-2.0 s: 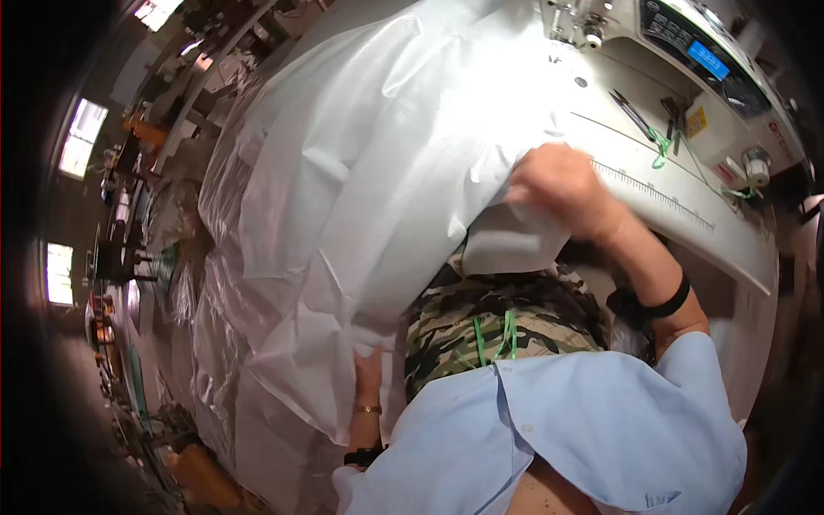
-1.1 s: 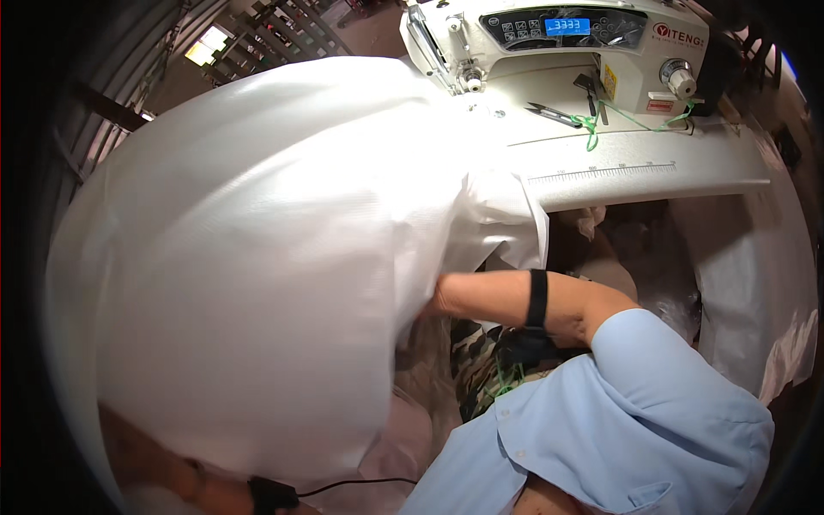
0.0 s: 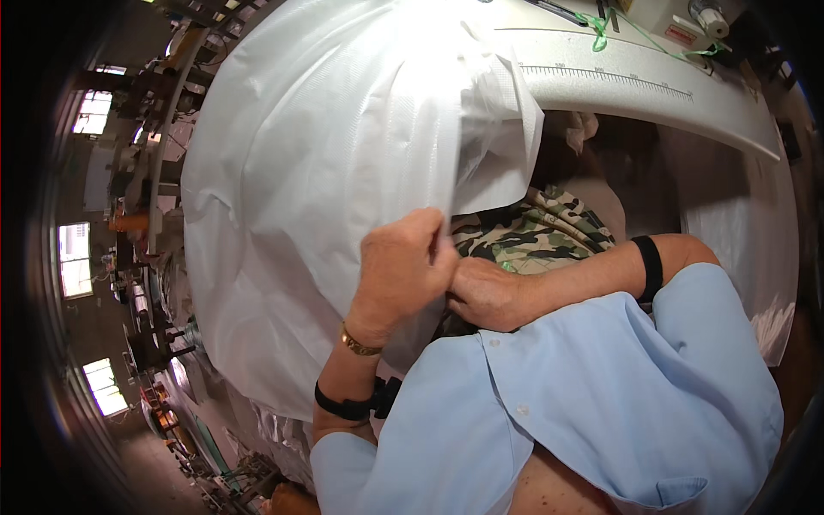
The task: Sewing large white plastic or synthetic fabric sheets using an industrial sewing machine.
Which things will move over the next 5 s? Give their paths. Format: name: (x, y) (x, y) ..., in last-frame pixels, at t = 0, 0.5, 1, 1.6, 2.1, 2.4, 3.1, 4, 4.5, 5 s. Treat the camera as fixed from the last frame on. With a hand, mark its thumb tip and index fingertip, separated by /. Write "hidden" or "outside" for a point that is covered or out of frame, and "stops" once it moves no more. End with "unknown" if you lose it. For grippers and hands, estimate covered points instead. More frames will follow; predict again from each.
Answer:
large white woven bag with clear liner: (335, 180) (315, 181) (321, 193) (326, 209) (322, 209) (321, 212) (325, 202) (319, 185) (314, 168) (321, 204)
left hand: (457, 240)/(431, 247) (363, 235)/(374, 219) (426, 219)/(421, 221) (447, 232)/(452, 228) (450, 219)/(449, 223) (434, 212)/(442, 220) (431, 212)/(438, 221) (407, 214)/(406, 224) (365, 196)/(364, 203) (462, 222)/(458, 232)
right hand: (451, 300)/(445, 296) (460, 165)/(464, 153) (484, 235)/(474, 247) (455, 319)/(472, 307) (455, 297)/(470, 283) (445, 234)/(452, 249) (453, 209)/(450, 229) (520, 174)/(539, 191) (531, 289)/(530, 291) (475, 308)/(497, 299)

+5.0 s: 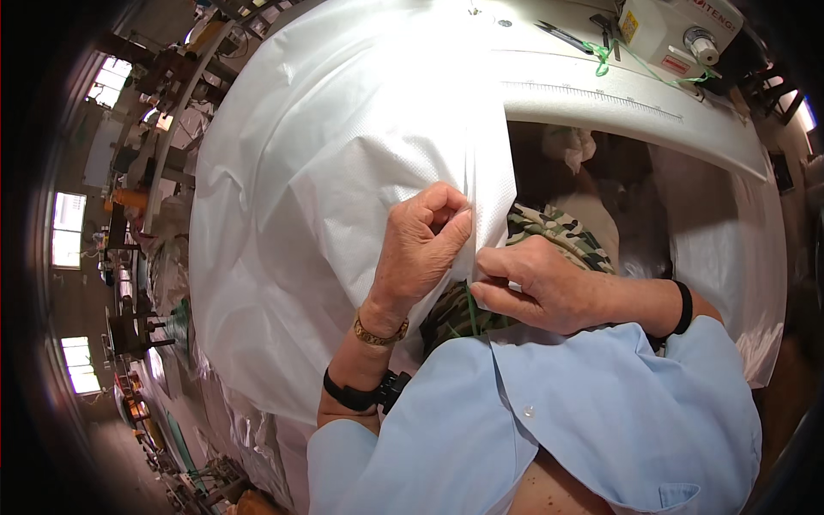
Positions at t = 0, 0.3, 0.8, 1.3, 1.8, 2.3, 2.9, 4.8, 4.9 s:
large white woven bag with clear liner: (341, 180) (342, 174) (353, 140) (328, 79) (336, 168) (326, 195) (326, 201) (337, 141) (340, 137)
left hand: (471, 214)/(466, 223) (462, 211)/(471, 218) (376, 190)/(378, 192) (369, 163)/(362, 163) (426, 233)/(425, 225) (420, 222)/(420, 207) (420, 201)/(417, 195) (470, 128)/(457, 135) (474, 106)/(461, 114)
right hand: (478, 295)/(499, 288) (462, 300)/(485, 292) (462, 221)/(470, 189) (312, 233)/(303, 211) (459, 219)/(465, 203) (443, 167)/(442, 159) (448, 169)/(446, 158) (472, 68)/(484, 46) (476, 66)/(484, 44)

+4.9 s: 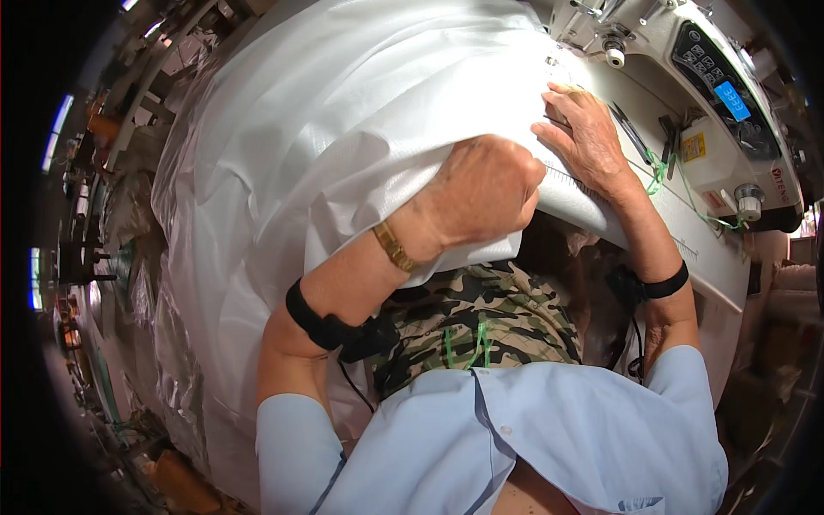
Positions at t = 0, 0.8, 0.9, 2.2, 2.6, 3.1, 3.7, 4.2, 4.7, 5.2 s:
large white woven bag with clear liner: (354, 154) (351, 172) (352, 169) (371, 177) (359, 165) (376, 192) (380, 188) (394, 210) (391, 198) (389, 174)
left hand: (525, 186)/(508, 190) (454, 296)/(439, 264) (433, 295)/(416, 268) (254, 353)/(278, 323) (271, 354)/(297, 324) (271, 353)/(295, 325) (273, 354)/(304, 329) (348, 338)/(335, 316) (381, 266)/(404, 261) (365, 246)/(396, 231)
right hand: (534, 125)/(550, 101) (556, 103)/(565, 95) (556, 107)/(563, 103) (506, 282)/(489, 275) (511, 258)/(518, 222) (560, 271)/(556, 282) (442, 308)/(434, 331) (409, 364)/(418, 360) (571, 206)/(554, 191) (549, 185)/(535, 192)

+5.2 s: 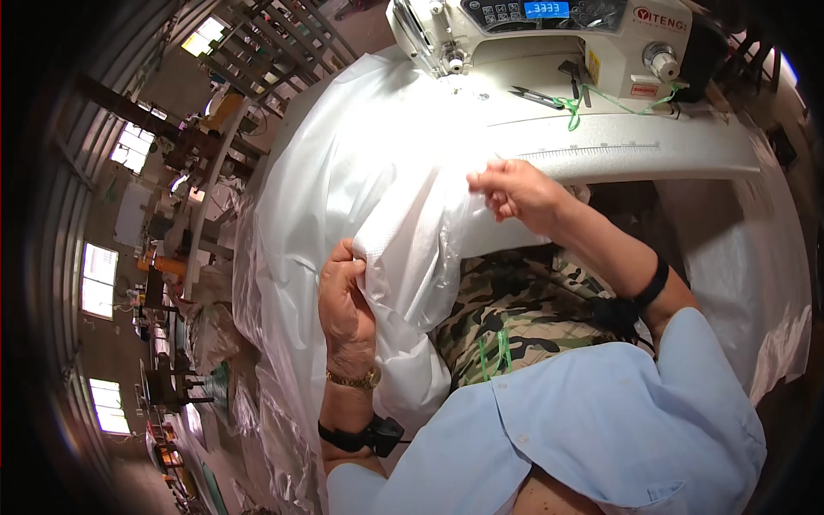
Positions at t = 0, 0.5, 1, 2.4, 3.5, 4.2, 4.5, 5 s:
large white woven bag with clear liner: (354, 219) (369, 234) (373, 239) (369, 252) (366, 237) (370, 247) (358, 260) (354, 291)
left hand: (354, 263)/(369, 248) (448, 279)/(443, 284) (456, 285)/(463, 287) (442, 278)/(454, 273) (431, 277)/(429, 282) (445, 269)/(447, 274) (453, 268)/(458, 273) (455, 271)/(462, 269)
right hand: (471, 178)/(470, 189) (481, 329)/(500, 327) (464, 348)/(479, 335) (472, 304)/(473, 313) (457, 264)/(454, 253) (540, 236)/(528, 235) (500, 251)/(511, 248) (476, 264)/(460, 255)

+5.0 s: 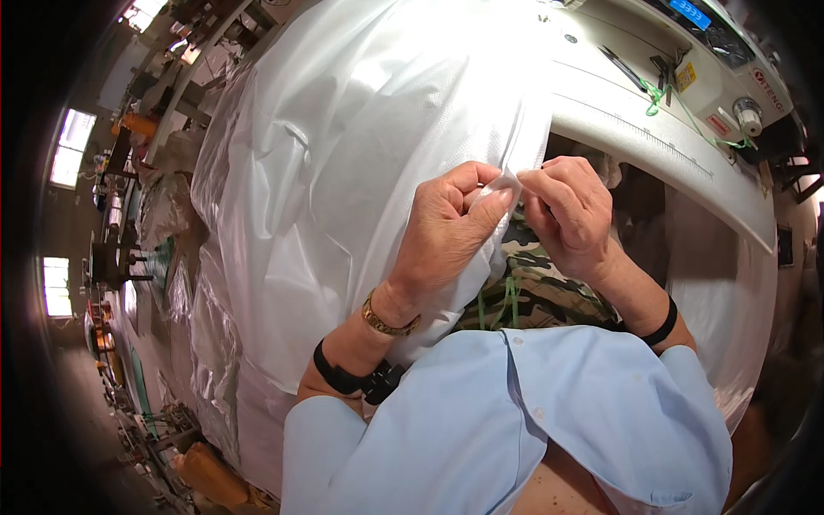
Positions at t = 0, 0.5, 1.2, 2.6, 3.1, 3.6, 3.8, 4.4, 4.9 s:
large white woven bag with clear liner: (367, 174) (360, 178) (358, 151) (359, 93) (375, 132) (356, 164) (351, 167) (351, 174) (354, 167)
left hand: (510, 192)/(512, 192) (502, 187)/(508, 187) (448, 136)/(442, 150) (431, 194)/(447, 181) (454, 204)/(454, 197) (464, 203)/(457, 212) (468, 205)/(459, 215) (453, 204)/(453, 170) (469, 194)/(468, 165)
right hand: (526, 194)/(523, 176) (518, 204)/(512, 181) (499, 170)/(513, 133) (367, 180)/(362, 166) (487, 178)/(503, 168) (477, 202)/(469, 189) (476, 202)/(471, 190) (476, 189)/(474, 179) (475, 160)/(475, 155)

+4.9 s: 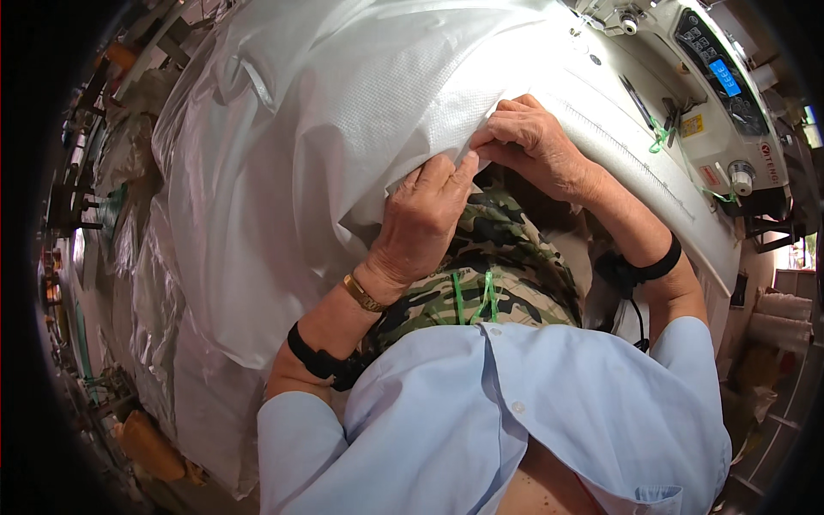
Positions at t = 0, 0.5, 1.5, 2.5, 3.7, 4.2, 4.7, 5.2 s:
large white woven bag with clear liner: (348, 135) (353, 135) (429, 61) (398, 35) (401, 40) (375, 46) (393, 47) (416, 49)
left hand: (468, 190)/(476, 160) (472, 181)/(480, 172) (510, 199)/(498, 200) (555, 68)/(545, 68) (544, 67)/(540, 67) (551, 67)/(547, 67) (555, 57)/(556, 57) (331, 6)/outside
right hand: (480, 156)/(482, 150) (513, 137)/(529, 113) (541, 86)/(560, 76) (564, 71)/(557, 65) (563, 69)/(558, 64) (564, 68)/(561, 60) (567, 78)/(567, 61) (563, 80)/(558, 63)

